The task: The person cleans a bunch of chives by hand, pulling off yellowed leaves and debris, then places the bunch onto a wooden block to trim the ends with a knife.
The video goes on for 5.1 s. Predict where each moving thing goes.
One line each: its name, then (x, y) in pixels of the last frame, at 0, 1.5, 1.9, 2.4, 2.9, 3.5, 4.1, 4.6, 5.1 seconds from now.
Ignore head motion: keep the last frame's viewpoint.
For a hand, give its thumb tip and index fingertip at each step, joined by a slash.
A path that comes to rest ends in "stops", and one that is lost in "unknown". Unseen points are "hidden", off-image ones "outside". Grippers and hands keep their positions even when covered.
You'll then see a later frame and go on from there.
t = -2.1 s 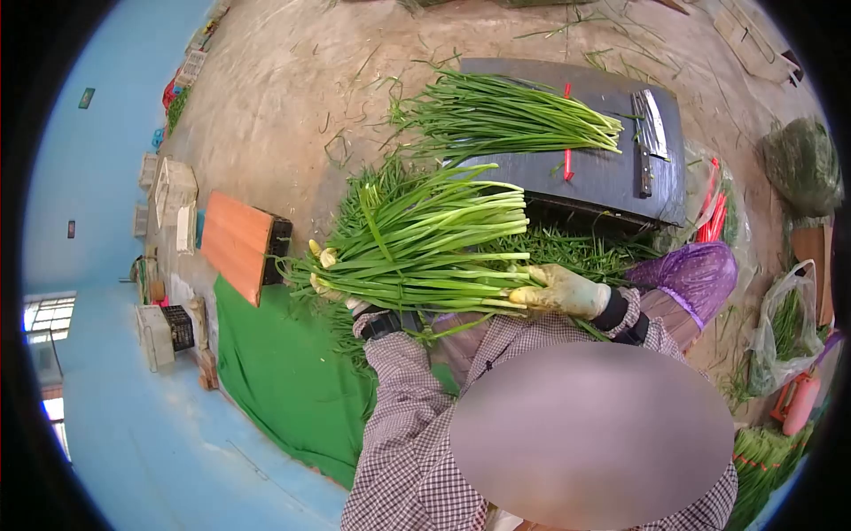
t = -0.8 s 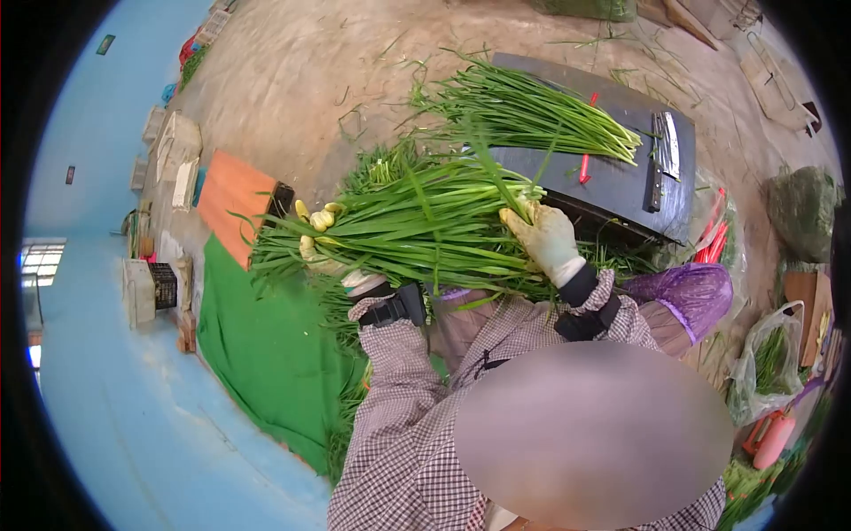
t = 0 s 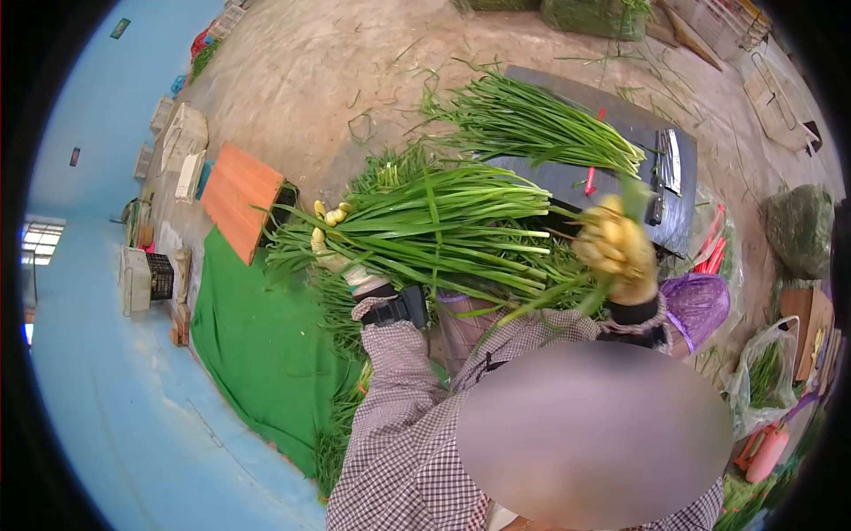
bunch of green chives: (428, 228) (436, 211) (440, 207) (434, 210) (446, 202) (440, 199) (437, 199) (439, 198) (428, 191)
left hand: (318, 229)/(320, 204) (323, 235)/(337, 217) (326, 228)/(338, 211) (322, 225)/(335, 219) (328, 223)/(341, 215) (334, 222)/(345, 221) (336, 226)/(350, 220) stops
right hand: (620, 220)/(600, 217) (616, 241)/(617, 233) (565, 257)/(575, 247) (561, 212)/(559, 210) (553, 234)/(546, 214) (549, 213)/(540, 197) (574, 206)/(562, 191) (555, 248)/(564, 215) (652, 209)/(634, 208)

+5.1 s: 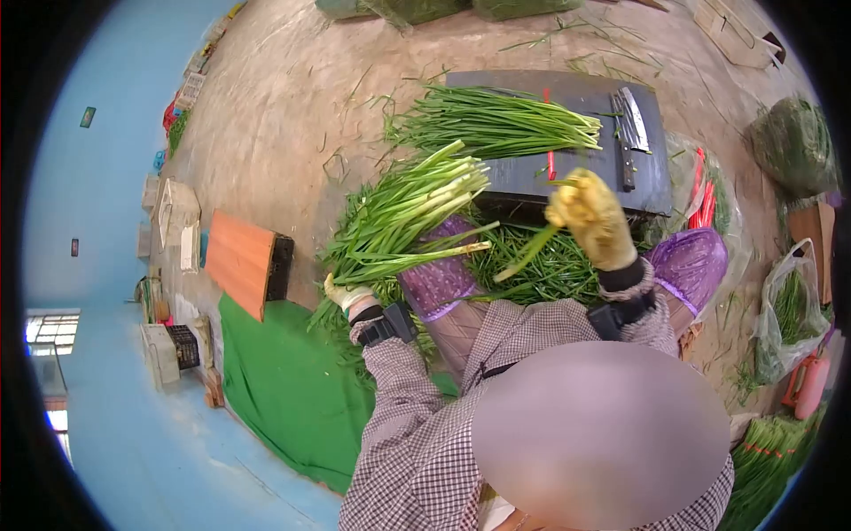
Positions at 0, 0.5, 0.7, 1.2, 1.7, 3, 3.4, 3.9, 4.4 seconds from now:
bunch of green chives: (399, 219) (400, 223) (400, 227) (404, 217) (399, 217) (392, 220) (407, 236) (404, 243) (402, 254)
left hand: (325, 273)/(336, 257) (314, 269)/(325, 259) (318, 272)/(329, 257) (330, 266)/(339, 252) (338, 263)/(344, 248) (348, 261)/(350, 242) (321, 257)/(337, 237) (310, 263)/(324, 234) (316, 274)/(322, 244)
right hand: (590, 183)/(571, 188) (473, 240)/(473, 228) (517, 239)/(519, 231) (523, 242)/(523, 230) (574, 190)/(560, 196) (511, 241)/(510, 234) (486, 201)/(491, 193) (478, 224)/(484, 205) (562, 249)/(559, 252)

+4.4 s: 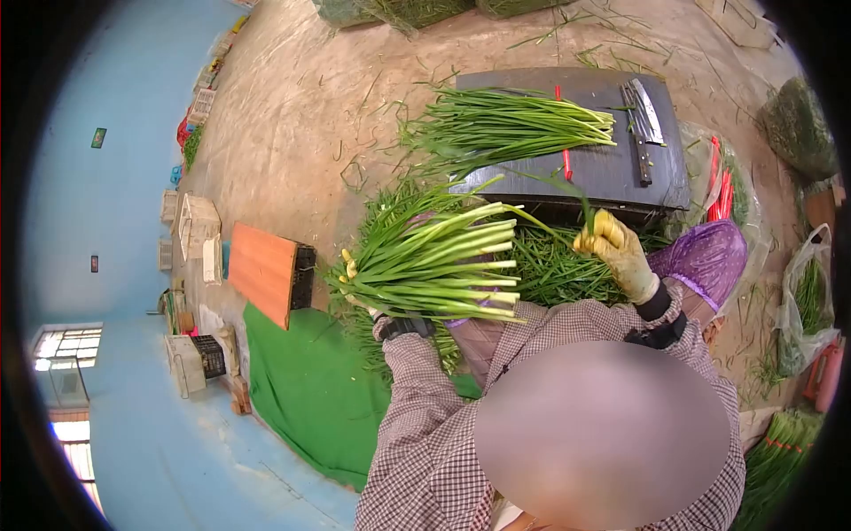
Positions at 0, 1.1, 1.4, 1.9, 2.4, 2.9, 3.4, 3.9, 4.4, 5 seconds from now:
bunch of green chives: (423, 259) (428, 294) (425, 293) (434, 286) (435, 279) (436, 275) (436, 273) (434, 268) (444, 267) (434, 270)
right hand: (580, 250)/(577, 252) (529, 240)/(528, 202) (560, 229)/(561, 226) (504, 274)/(493, 257) (501, 243)/(494, 230) (573, 208)/(566, 215) (506, 259)/(493, 241) (500, 247)/(489, 226) (522, 243)/(511, 234) (546, 257)/(545, 246)

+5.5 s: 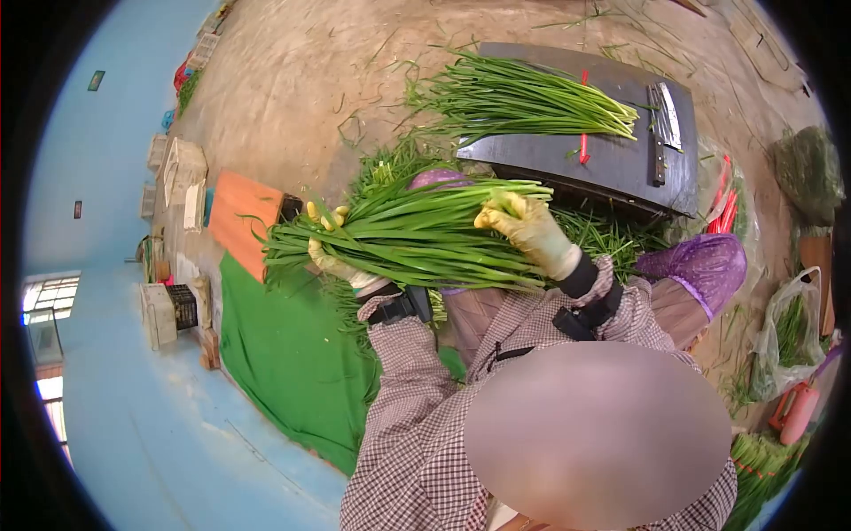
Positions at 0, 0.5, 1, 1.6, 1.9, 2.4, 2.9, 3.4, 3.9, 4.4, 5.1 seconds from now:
bunch of green chives: (419, 239) (424, 235) (428, 235) (438, 244) (432, 245) (419, 260) stops
left hand: (313, 239)/(314, 208) (318, 239)/(315, 207) (318, 240)/(316, 210) (330, 223)/(331, 194) (324, 224)/(325, 196) (310, 246)/(305, 215) (309, 266)/(299, 233) stops
right hand: (497, 211)/(492, 210) (498, 228)/(511, 214) (624, 226)/(624, 229) (509, 162)/(508, 138) (445, 165)/(435, 157) (511, 221)/(507, 210) (524, 237)/(526, 224) (546, 195)/(547, 201) (501, 254)/(507, 248) (600, 252)/(602, 248) (539, 241)/(545, 234)

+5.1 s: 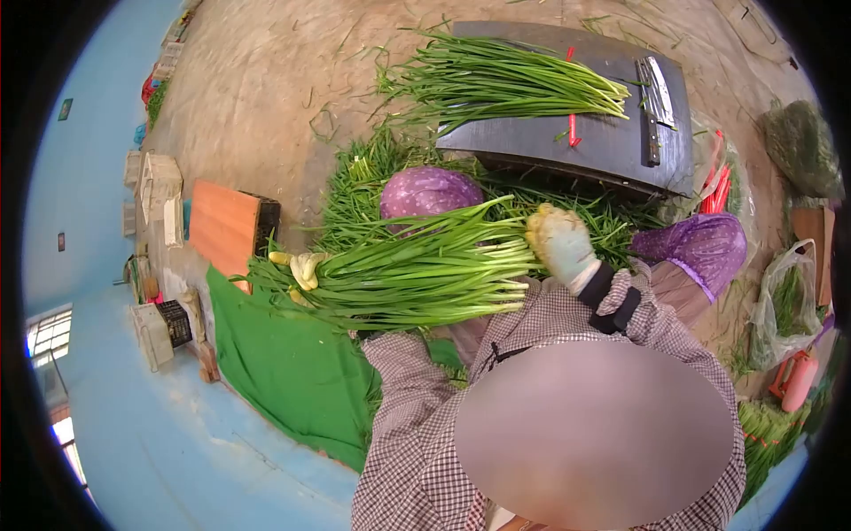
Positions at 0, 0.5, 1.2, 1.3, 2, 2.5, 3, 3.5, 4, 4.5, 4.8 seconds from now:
bunch of green chives: (410, 272) (418, 267) (416, 269) (415, 268) (420, 267) (429, 260) (464, 259) (453, 250) (402, 224) (380, 242) (383, 224)
orange-pink rag: hidden hidden hidden hidden (718, 329) (698, 322) (689, 319) (685, 326) (698, 273) (533, 242) (502, 253)
left hand: (293, 292)/(276, 258) (299, 286)/(283, 253) (298, 289)/(282, 256) (299, 290)/(283, 256) (301, 262)/(296, 225) (382, 181)/(373, 153) (468, 144)/(448, 119) (408, 167)/(390, 136) (263, 220)/(262, 173) (259, 245)/(265, 213) (259, 231)/(265, 197)
right hand: (533, 235)/(538, 227) (520, 240)/(515, 220) (505, 248)/(494, 240) (503, 248)/(493, 238) (517, 246)/(506, 237) (746, 275)/(744, 278) (679, 316)/(698, 327) (692, 332)/(693, 334) (715, 276)/(726, 235) (547, 249)/(530, 238) (499, 288)/(475, 283)

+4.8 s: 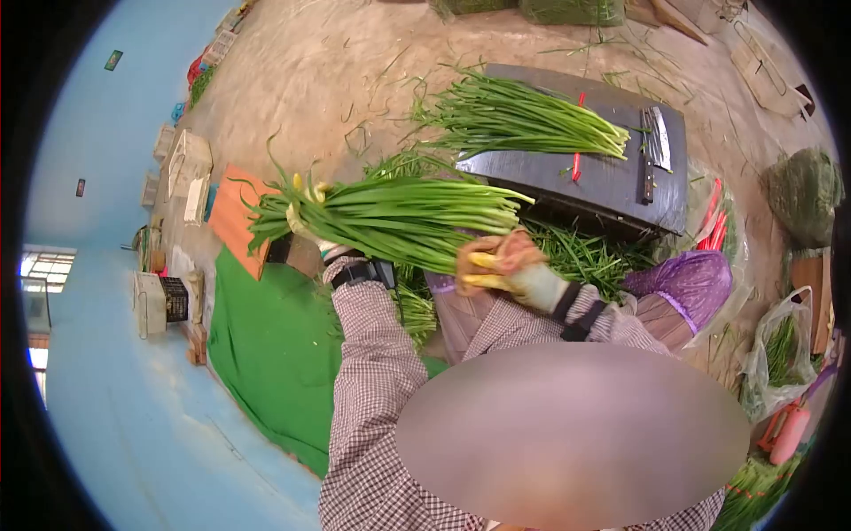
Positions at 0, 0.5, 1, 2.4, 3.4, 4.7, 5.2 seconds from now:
bunch of green chives: (399, 222) (409, 227) (427, 220) (442, 165) (499, 135) (493, 130) (446, 129)
orange-pink rag: (499, 259) (739, 324) hidden hidden hidden hidden hidden
left hand: (291, 203)/(303, 177) (307, 217)/(322, 200) (325, 167)/(346, 132) (319, 150)/(339, 121) (547, 203)/(559, 201) (518, 194)/(543, 185) (493, 180)/(507, 164)
right hand: (491, 285)/(470, 275) (738, 340)/(757, 317) (527, 157)/(483, 188) (587, 221)/(565, 170) (537, 241)/(556, 208) (591, 231)/(604, 229) (564, 133)/(554, 129)

